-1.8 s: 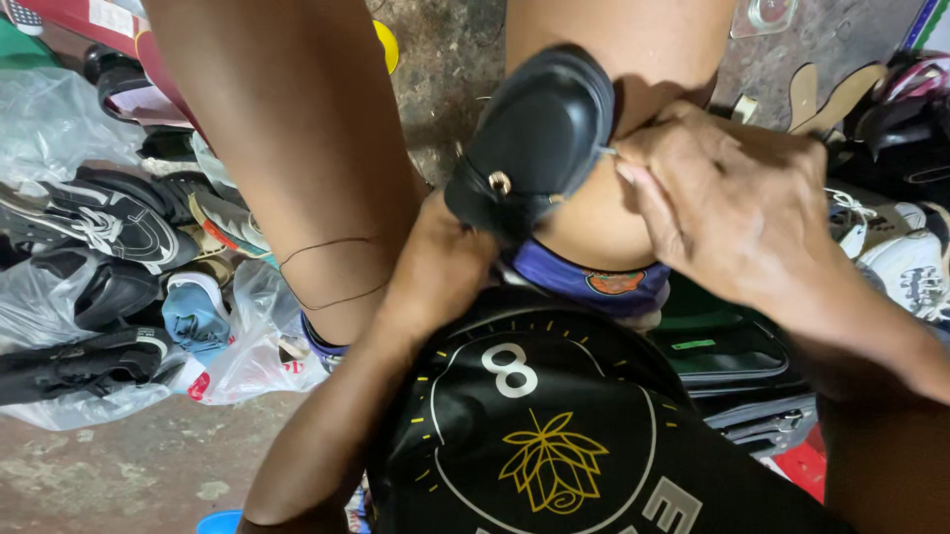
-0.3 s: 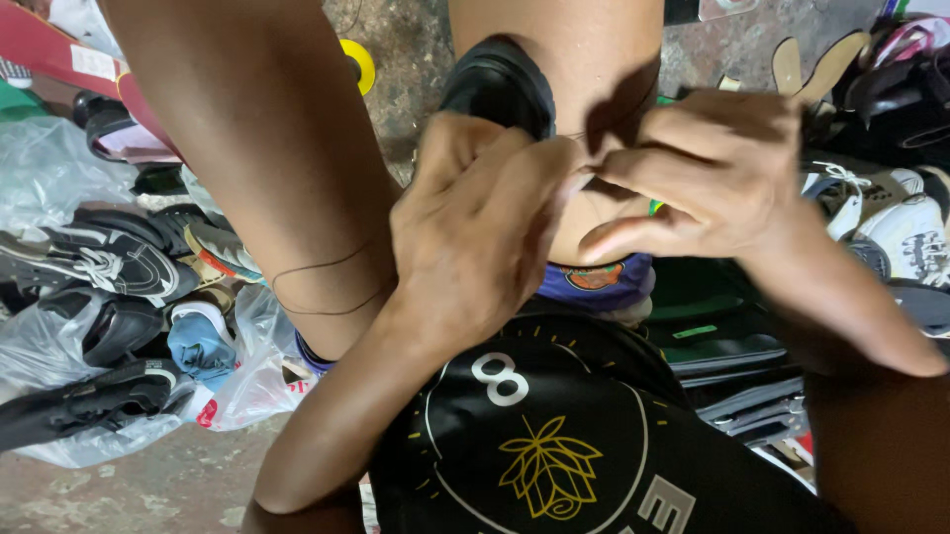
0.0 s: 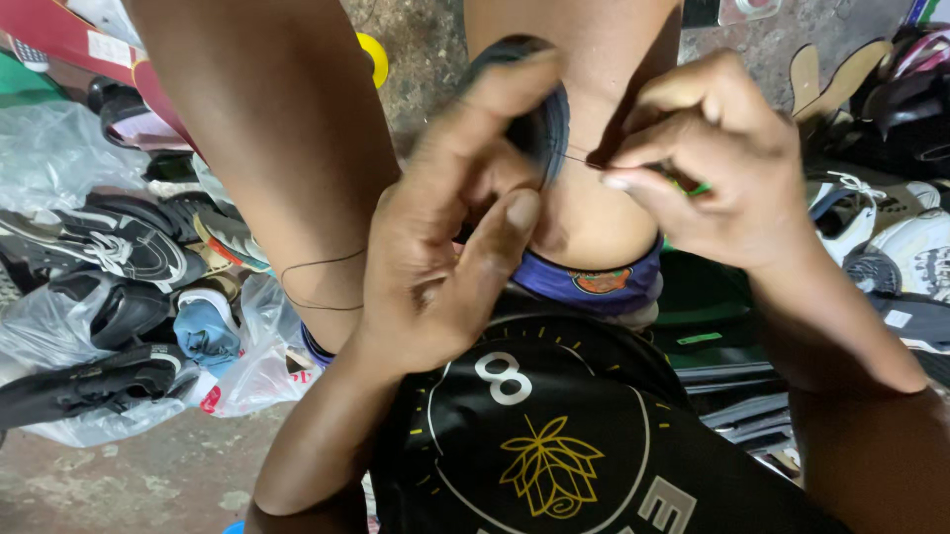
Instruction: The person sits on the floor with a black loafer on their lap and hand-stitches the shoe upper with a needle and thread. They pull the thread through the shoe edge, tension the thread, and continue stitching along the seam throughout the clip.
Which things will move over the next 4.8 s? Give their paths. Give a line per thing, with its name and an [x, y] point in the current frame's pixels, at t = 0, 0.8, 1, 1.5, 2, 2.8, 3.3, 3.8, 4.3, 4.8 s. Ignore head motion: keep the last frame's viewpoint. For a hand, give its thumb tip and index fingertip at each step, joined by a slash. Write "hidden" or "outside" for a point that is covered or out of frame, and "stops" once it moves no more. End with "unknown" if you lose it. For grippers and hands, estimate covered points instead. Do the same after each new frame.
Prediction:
black loafer: [531, 119] [531, 119] [531, 119] [531, 119] [455, 147] [487, 131] [487, 131] [487, 131] [487, 131] [480, 135]
stitching awl needle: hidden hidden hidden [721, 130] [605, 133] [658, 126] [701, 120] [504, 132] [541, 26] [697, 95]
black thread: [582, 162] [584, 203] [589, 201] [611, 129] [566, 126] [565, 127] [554, 130] [512, 126] [469, 122] [572, 102]
left hand: [537, 194]/[534, 65] [595, 229]/[573, 92] [604, 229]/[572, 90] [403, 270]/[376, 196] [254, 323]/[253, 371] [379, 246]/[364, 284] [374, 258]/[359, 251] [394, 258]/[365, 309] [374, 273]/[333, 278] [457, 229]/[408, 124]

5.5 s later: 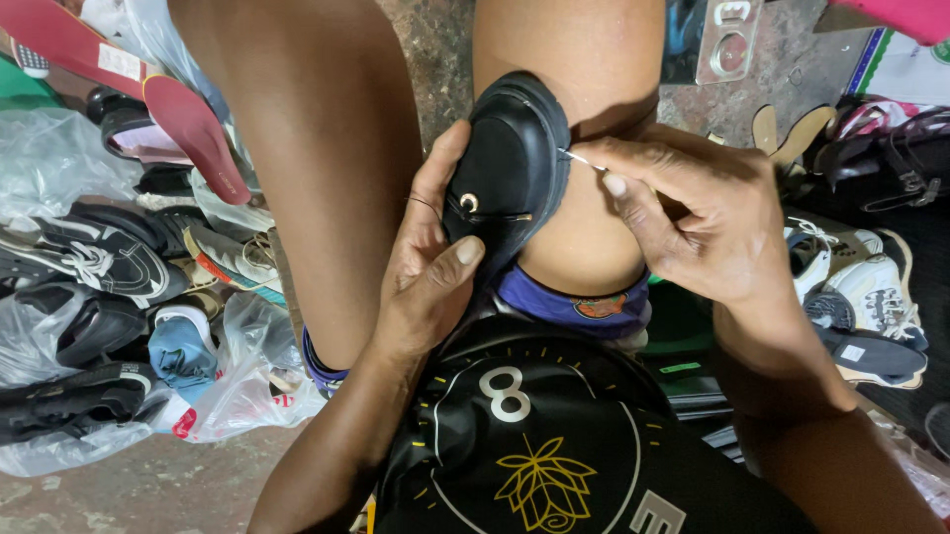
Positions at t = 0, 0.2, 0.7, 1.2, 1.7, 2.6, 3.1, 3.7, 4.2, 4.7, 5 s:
black loafer: [509, 163] [513, 170] [501, 167] [498, 164] [543, 169] [541, 172] [540, 179] [532, 185] [526, 192] [520, 183] [507, 176]
stitching awl needle: [591, 163] [585, 152] [541, 132] [633, 152] [675, 170] [680, 181] [617, 184] [608, 189] [602, 195] [593, 185] [612, 171]
black thread: [423, 200] hidden hidden hidden hidden [317, 280] [308, 281] [305, 281] [303, 281] [309, 276] [309, 276]
left hand: [484, 247]/[461, 134] [491, 262]/[464, 142] [476, 255]/[451, 138] [426, 326]/[427, 277] [297, 286]/[254, 223] [467, 237]/[477, 230] [510, 228]/[533, 216] [509, 242]/[530, 238] [508, 247]/[527, 233] [500, 248]/[516, 229] [473, 246]/[484, 253]
right hand: [607, 168]/[581, 140] [616, 152]/[588, 139] [597, 118]/[555, 119] [583, 138]/[581, 132] [631, 168]/[639, 158] [638, 180]/[635, 166] [645, 199]/[619, 176] [674, 211]/[622, 180] [655, 209]/[614, 187] [596, 192]/[639, 184] [623, 183]/[700, 160]

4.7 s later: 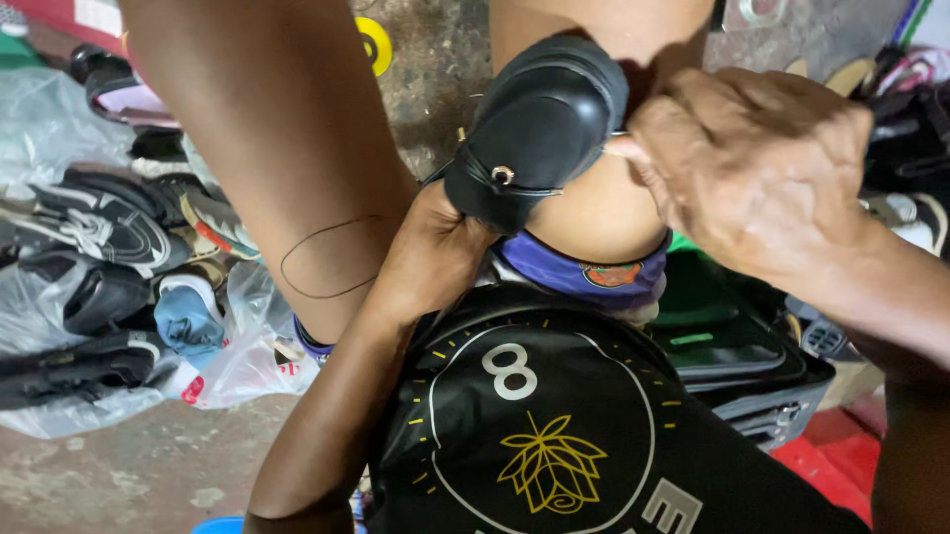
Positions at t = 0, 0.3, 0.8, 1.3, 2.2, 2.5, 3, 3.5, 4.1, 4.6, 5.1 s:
black loafer: [534, 136] [520, 130] [508, 84] [508, 84] [508, 84] [508, 84] [508, 84] [511, 113] [503, 116] [511, 118] [513, 121]
stitching awl needle: [620, 135] [640, 120] [742, 149] hidden hidden hidden [660, 157] [654, 105] [643, 109] [650, 115] [650, 136]
black thread: [304, 240] [305, 243] [624, 144] [337, 228] [619, 185] [646, 129] [327, 225] [457, 214] [635, 198] [612, 205] [591, 211]
left hand: [513, 209]/[530, 188] [483, 208]/[494, 215] [595, 204]/[601, 156] [596, 146]/[625, 72] [624, 202]/[653, 71] [625, 216]/[635, 78] [580, 198]/[605, 92] [425, 266]/[378, 275] [344, 253]/[328, 205] [437, 215]/[408, 269] [404, 235]/[382, 292]
right hand: [624, 143]/[674, 133] [653, 133]/[743, 105] [689, 182]/[781, 161] [606, 167]/[644, 133] [673, 118]/[685, 99] unknown

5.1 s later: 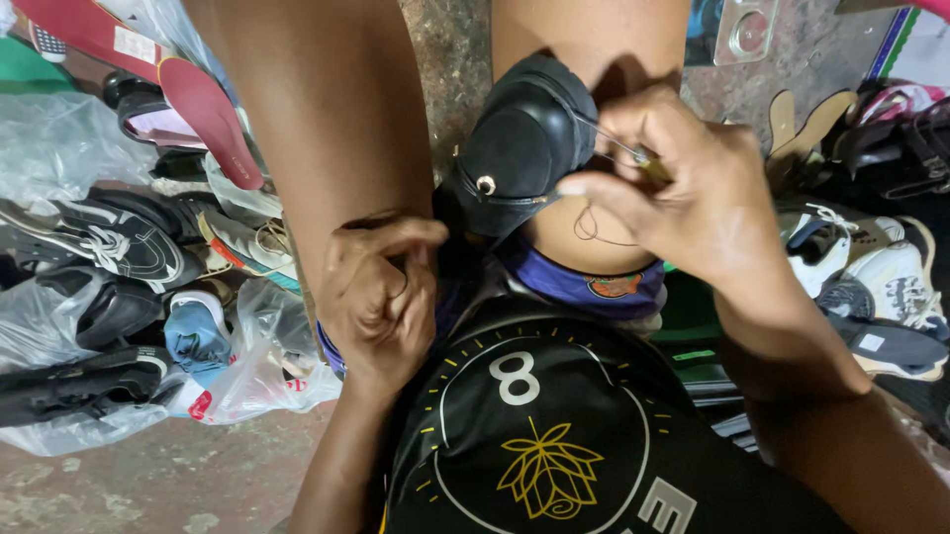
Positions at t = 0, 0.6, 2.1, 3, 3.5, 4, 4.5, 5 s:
black loafer: [520, 145] [507, 141] [507, 141] [562, 107] [572, 85] [583, 73] [618, 56] [604, 45]
stitching awl needle: [641, 157] [572, 138] outside [758, 11] [695, 115] [696, 104] [694, 96] [676, 91]
black thread: [591, 225] hidden [629, 126] [672, 186] stops
left hand: [423, 244]/[403, 295] [474, 233]/[444, 261] [308, 260]/[182, 217] [547, 155]/outside [554, 117]/outside [564, 150]/outside [596, 166]/[618, 16] [589, 153]/outside
right hand: [577, 187]/[605, 132] [505, 117]/[553, 139] outside [770, 61]/[732, 46] [711, 127]/[699, 84] [727, 125]/[709, 76] [745, 124]/[709, 86] [695, 94]/[697, 94]

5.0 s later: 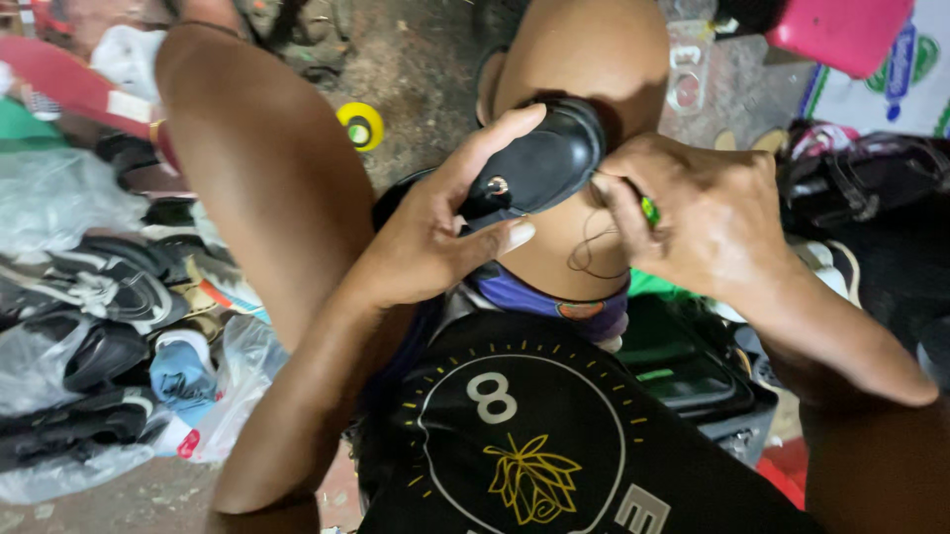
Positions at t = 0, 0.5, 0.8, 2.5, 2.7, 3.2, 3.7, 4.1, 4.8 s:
black loafer: [531, 166] [513, 206] [510, 214] [483, 275] [483, 275] [483, 275] [483, 275] [483, 275] [535, 182]
stitching awl needle: [600, 178] [648, 171] [643, 160] hidden [659, 153] [685, 162] [692, 165] [689, 171] [650, 189]
black thread: [591, 249] [591, 249] [591, 249] hidden [592, 256] [605, 256] [623, 240] [615, 258] [593, 237]
left hand: [532, 231]/[530, 117] [429, 228]/[428, 165] [477, 235]/[452, 164] [429, 179]/[423, 147] [380, 179]/[392, 184] [438, 108]/[463, 93] [498, 167]/[529, 137] [431, 172]/[424, 170] [457, 222]/[456, 207]
right hand: [613, 180]/[615, 180] [643, 169]/[644, 176] [642, 163]/[644, 172] [654, 144]/[649, 150] [650, 158]/[647, 167] [674, 166]/[674, 175] [679, 165]/[681, 175] [674, 171]/[676, 182] [641, 197]/[632, 184]

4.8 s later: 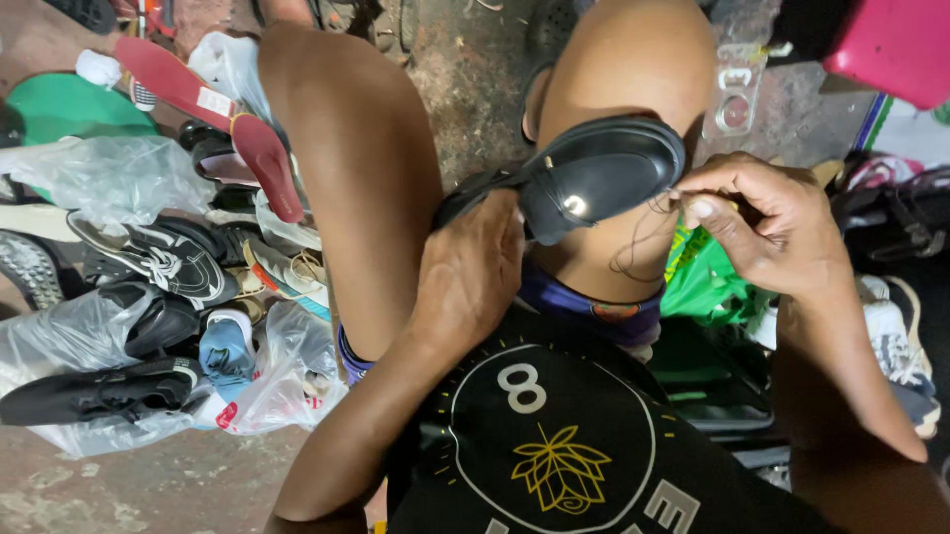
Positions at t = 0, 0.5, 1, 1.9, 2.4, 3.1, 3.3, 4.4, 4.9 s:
stitching awl needle: [701, 197] [730, 209] [683, 200] [671, 179] [656, 195] [757, 194] [762, 203] [758, 243] [746, 221]
left hand: [511, 218]/[511, 204] [537, 246]/[553, 193] [530, 230]/[575, 216] [537, 224]/[549, 225] [526, 232]/[563, 207] [512, 231]/[533, 219] [506, 223]/[511, 199] [653, 226]/[686, 176] [678, 252]/[734, 171]
right hand: [691, 205]/[682, 192] [697, 211]/[685, 194] [709, 219]/[687, 188] [674, 194]/[689, 171] [670, 205]/[692, 193] [704, 197]/[761, 196] [719, 205]/[768, 212] [722, 249]/[727, 256] [715, 198]/[731, 193]

